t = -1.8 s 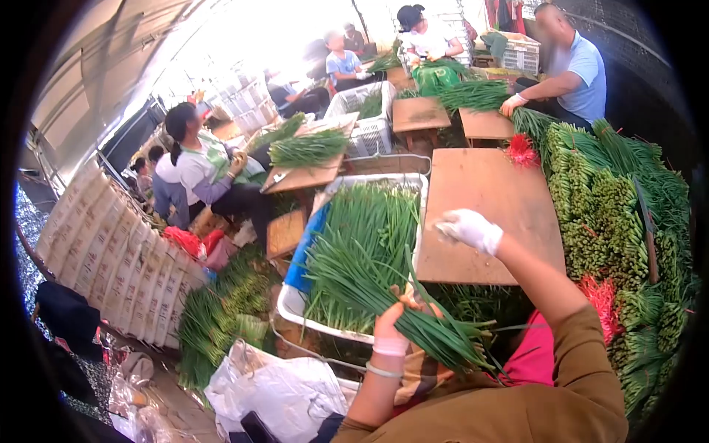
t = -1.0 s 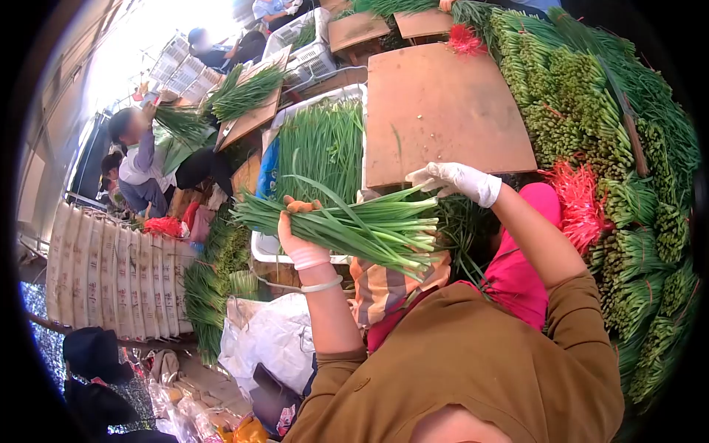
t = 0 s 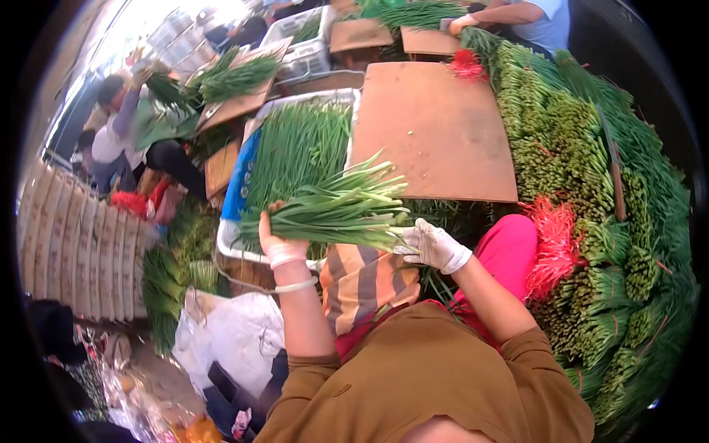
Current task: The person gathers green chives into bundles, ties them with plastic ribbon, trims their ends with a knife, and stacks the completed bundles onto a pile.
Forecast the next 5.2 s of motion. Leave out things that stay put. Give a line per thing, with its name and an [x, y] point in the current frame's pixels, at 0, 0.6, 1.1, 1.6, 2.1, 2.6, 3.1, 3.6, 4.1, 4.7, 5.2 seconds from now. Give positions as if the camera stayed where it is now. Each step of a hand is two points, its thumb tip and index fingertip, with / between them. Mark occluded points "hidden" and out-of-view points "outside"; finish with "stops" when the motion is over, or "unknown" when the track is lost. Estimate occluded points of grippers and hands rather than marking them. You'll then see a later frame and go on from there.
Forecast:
bunch of green chives: [332, 216] [335, 215] [434, 118] [465, 137] [473, 140] stops
bunch of green chives: hidden hidden hidden hidden hidden hidden [335, 140] [307, 145] [300, 139] [309, 166] [278, 161]
left hand: [261, 213]/[271, 207] [307, 185]/[315, 167] [395, 74]/[390, 68] [225, 217]/[224, 212] [290, 192]/[281, 185] [345, 126]/[317, 119] [342, 130]/[322, 116] [306, 143]/[294, 133] [305, 149]/[290, 137] [332, 200]/[305, 171] [276, 281]/[279, 269]
right hand: [420, 218]/[393, 232] [376, 197]/[348, 191] [431, 154]/[436, 137] [470, 153]/[481, 122] [405, 159]/[396, 133] [404, 156]/[395, 132] [405, 155]/[396, 132] [380, 138]/[373, 114] [317, 105]/[301, 113] [300, 176]/[300, 161] [273, 146]/[274, 128]

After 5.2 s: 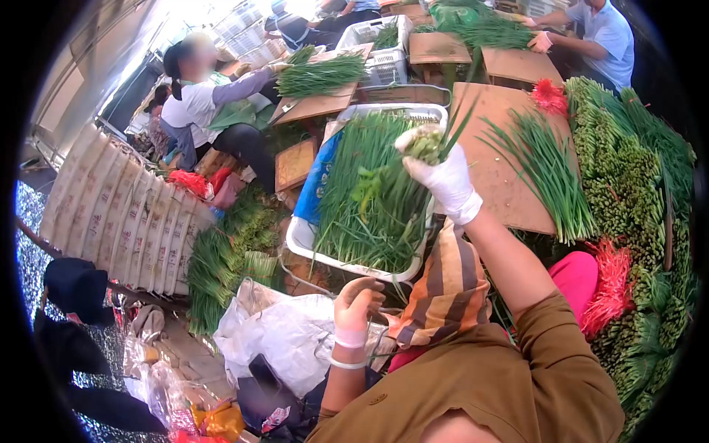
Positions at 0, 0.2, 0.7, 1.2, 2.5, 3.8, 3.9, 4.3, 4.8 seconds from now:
bunch of green chives: [408, 177] [389, 192] [365, 268] [411, 262] [527, 104] [415, 277] [403, 281] [401, 274] [405, 271]
left hand: [368, 292]/[371, 280] [358, 286]/[394, 273] [343, 276]/[378, 263] [405, 317]/[418, 289] [532, 185]/[499, 117] [354, 242]/[362, 245] [341, 255]/[350, 258] [337, 274]/[350, 266] [345, 273]/[357, 266]
right hand: [404, 161]/[408, 142] [376, 182]/[373, 159] [379, 349]/[355, 351] [432, 248]/[416, 234] [511, 116]/[504, 104] [477, 272]/[461, 281] [478, 294]/[469, 299] [524, 267]/[514, 272] [533, 256]/[525, 259]

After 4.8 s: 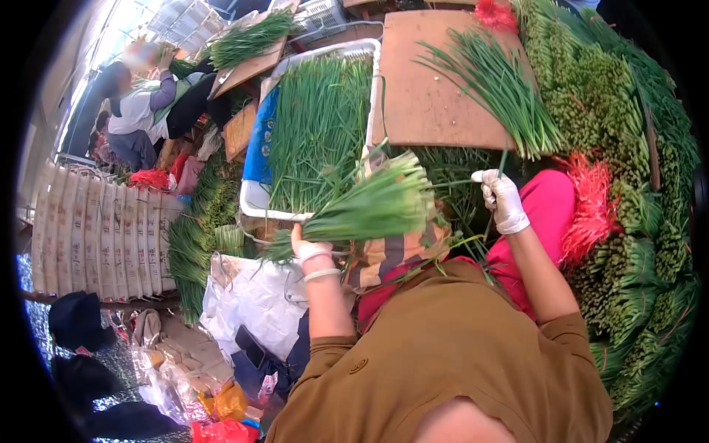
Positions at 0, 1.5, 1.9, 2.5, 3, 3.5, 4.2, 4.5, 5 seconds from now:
bunch of green chives: [354, 210] [363, 203] [347, 206] [341, 211] [335, 215] [331, 219] [332, 220] [332, 222] [317, 221]
left hand: [292, 224]/[303, 214] [294, 219]/[304, 213] [283, 223]/[292, 215] [276, 215]/[285, 211] [278, 212]/[277, 203] [267, 217]/[268, 206] [281, 207]/[282, 195] [276, 213]/[276, 206] [270, 215]/[262, 203]
right hand: [485, 172]/[476, 177] [439, 198]/[438, 196] [567, 150]/[562, 156] [411, 201]/[415, 196] [538, 144]/[526, 149] [601, 47]/[582, 39] [341, 175]/[336, 179] [446, 149]/[437, 155] [401, 180]/[402, 168]

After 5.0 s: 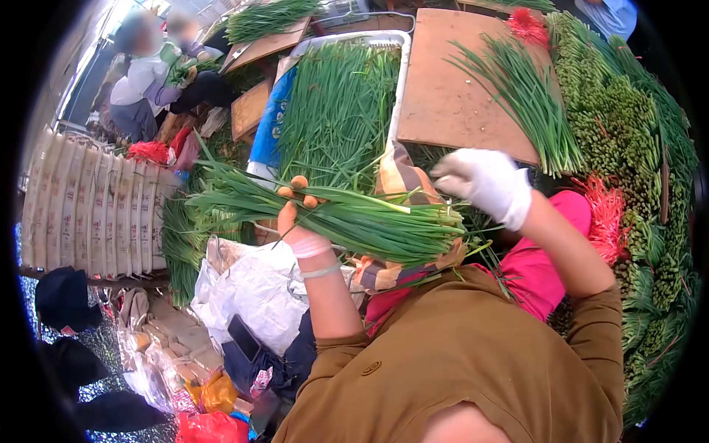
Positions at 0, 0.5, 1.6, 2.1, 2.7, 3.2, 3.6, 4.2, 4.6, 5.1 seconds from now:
bunch of green chives: [343, 217] [354, 220] [345, 233] [346, 234] [338, 235] [337, 239] [346, 230] [322, 152] outside outside
single chive stalk: hidden [490, 100] [512, 116] stops
left hand: [291, 206]/[283, 191] [287, 205]/[286, 193] [273, 225]/[276, 202] [272, 222]/[275, 203] [268, 227]/[269, 202] [265, 227]/[269, 212] [282, 213]/[291, 205] [328, 134]/[326, 124] outside [529, 35]/outside
right hand: [444, 186]/[444, 172] [519, 118]/[519, 111] [434, 205]/[437, 200] [445, 222]/[443, 217] [433, 225]/[433, 221] [412, 194]/[407, 189] [408, 183]/[386, 168] [379, 218]/[376, 137] [453, 57]/[466, 21] [484, 22]/[484, 8]

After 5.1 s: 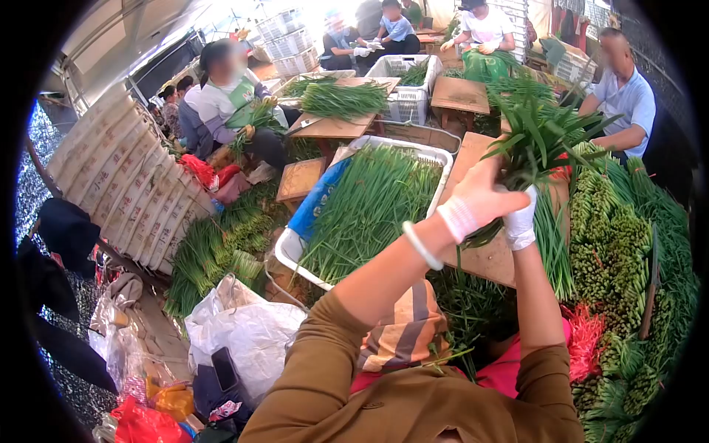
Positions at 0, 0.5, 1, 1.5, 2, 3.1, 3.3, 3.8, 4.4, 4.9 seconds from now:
bunch of green chives: [523, 161] [436, 284] [416, 258] [414, 270] [410, 262] [416, 274] [386, 285] [402, 294] stops
left hand: [526, 200]/[519, 146] [428, 258]/[452, 264] [415, 280]/[425, 272] [406, 310]/[417, 288] [393, 308]/[392, 285] [387, 310]/[383, 278] [384, 318]/[388, 298] [396, 333]/[407, 311] [398, 334]/[400, 318] [399, 339]/[409, 319]
right hand: [503, 177]/[507, 164] [441, 261]/[439, 248] [426, 335]/[408, 318] [513, 240]/[521, 213] [518, 213]/[510, 214] [486, 292]/[483, 300] [503, 302]/[502, 307] [459, 292]/[460, 280] [425, 289]/[428, 269] [459, 279]/[466, 280]

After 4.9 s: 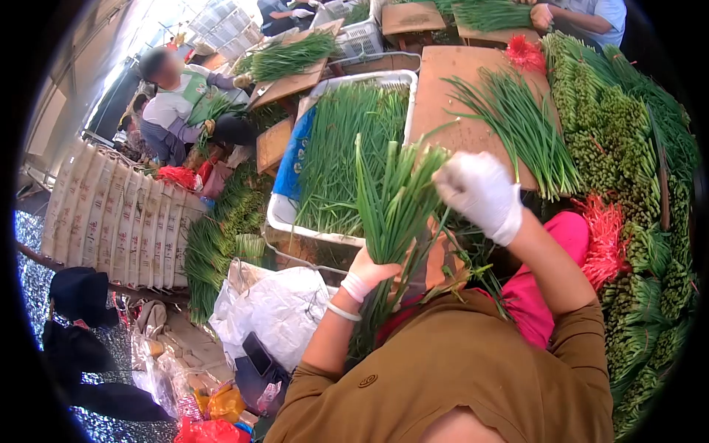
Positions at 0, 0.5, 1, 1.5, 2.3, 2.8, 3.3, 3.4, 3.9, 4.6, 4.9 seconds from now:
bunch of green chives: [390, 221] [395, 234] [416, 251] [436, 289] [400, 271] stops
left hand: [402, 267]/[407, 243] [404, 277]/[407, 252] [412, 304]/[413, 280] [411, 337]/[418, 309] [322, 129]/[389, 100] [357, 127]/[363, 96] [368, 124]/[394, 96] [367, 113]/[399, 92] [388, 125]/[399, 108] [386, 140]/[385, 130] [391, 159]/[388, 148]
right hand: [442, 180]/[451, 181] [447, 218]/[458, 220] [465, 237]/[459, 240] [490, 117]/[469, 112] [368, 117]/[348, 127] [422, 90]/[360, 115] [446, 93]/[366, 104] [452, 85]/[365, 102] [454, 88]/[377, 95] [350, 182]/[354, 92] [355, 202]/[353, 107]

